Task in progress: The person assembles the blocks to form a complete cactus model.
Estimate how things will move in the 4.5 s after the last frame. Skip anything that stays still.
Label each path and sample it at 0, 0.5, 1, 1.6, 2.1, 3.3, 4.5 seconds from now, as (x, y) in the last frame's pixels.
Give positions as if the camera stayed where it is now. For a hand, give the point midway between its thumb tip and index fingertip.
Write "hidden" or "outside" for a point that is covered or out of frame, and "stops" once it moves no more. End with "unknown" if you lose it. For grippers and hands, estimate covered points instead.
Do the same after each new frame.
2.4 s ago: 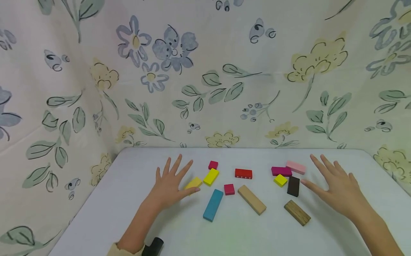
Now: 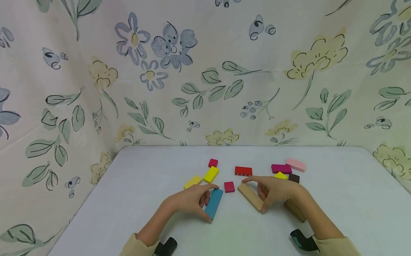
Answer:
long blue block: (214, 203) (216, 204) (221, 208) (228, 218) (231, 222) (240, 232) (240, 233)
long light wooden block: (251, 197) (253, 196) (254, 193) (252, 192) (253, 192) (246, 195) (240, 197)
left hand: (216, 205) (218, 205) (224, 208) (232, 218) (232, 217) (238, 223) (236, 227)
right hand: (250, 199) (252, 197) (252, 194) (252, 193) (254, 191) (248, 195) (241, 198)

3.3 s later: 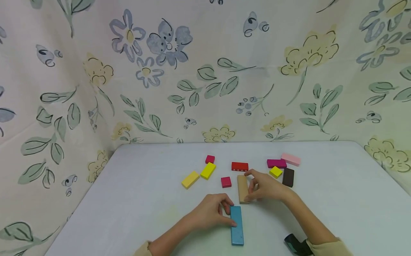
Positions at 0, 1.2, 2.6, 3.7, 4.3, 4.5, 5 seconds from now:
right hand: (244, 190) (237, 193) (236, 193) (255, 174) (277, 172) stops

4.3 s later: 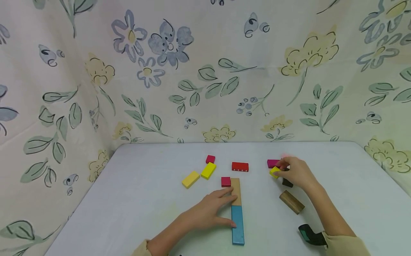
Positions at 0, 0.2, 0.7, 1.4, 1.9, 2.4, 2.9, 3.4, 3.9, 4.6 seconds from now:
small yellow square block: (274, 172) (275, 172) (274, 172) (269, 170) (260, 171) (247, 173) (242, 174) (242, 174) (237, 173) (235, 173)
right hand: (277, 172) (279, 173) (277, 175) (271, 174) (262, 174) (248, 175) (243, 176) (243, 173) (239, 173) (236, 174)

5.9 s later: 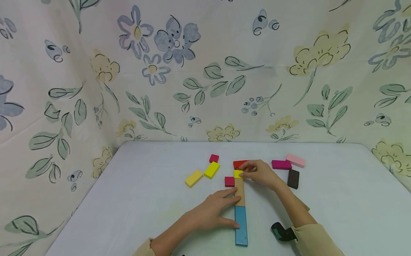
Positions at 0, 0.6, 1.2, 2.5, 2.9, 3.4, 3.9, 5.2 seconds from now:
brown wood-grain block: (304, 205) (304, 205) (304, 205) (295, 205) (296, 205) (296, 204) (297, 203) (287, 195)
right hand: (240, 174) (259, 172) (280, 178) (294, 199) (295, 202) (294, 203) (293, 203) (283, 197)

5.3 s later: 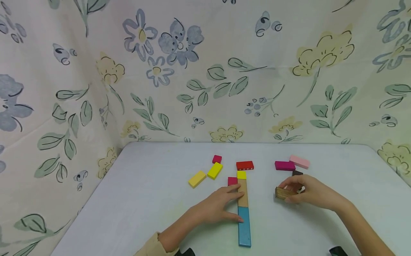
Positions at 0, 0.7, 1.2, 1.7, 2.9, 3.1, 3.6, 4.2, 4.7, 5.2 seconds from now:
brown wood-grain block: (286, 194) (271, 187) (263, 180) (262, 177) (258, 182) stops
right hand: (284, 197) (267, 189) (259, 181) (257, 178) (254, 184) (254, 186) (255, 187) (255, 187) (258, 184) (273, 176)

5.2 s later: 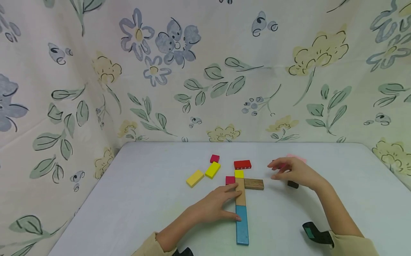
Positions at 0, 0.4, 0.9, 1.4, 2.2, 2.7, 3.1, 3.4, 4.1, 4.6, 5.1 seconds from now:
dark brown block: (293, 184) (293, 184) (293, 184) (294, 178) (295, 178) (294, 173) (291, 170) (285, 169) (274, 169) (269, 170) (264, 169)
right hand: (270, 174) (285, 171) (294, 174) (295, 178) (295, 178) (292, 173) (287, 170) (283, 169) (272, 170) (269, 172) (264, 172)

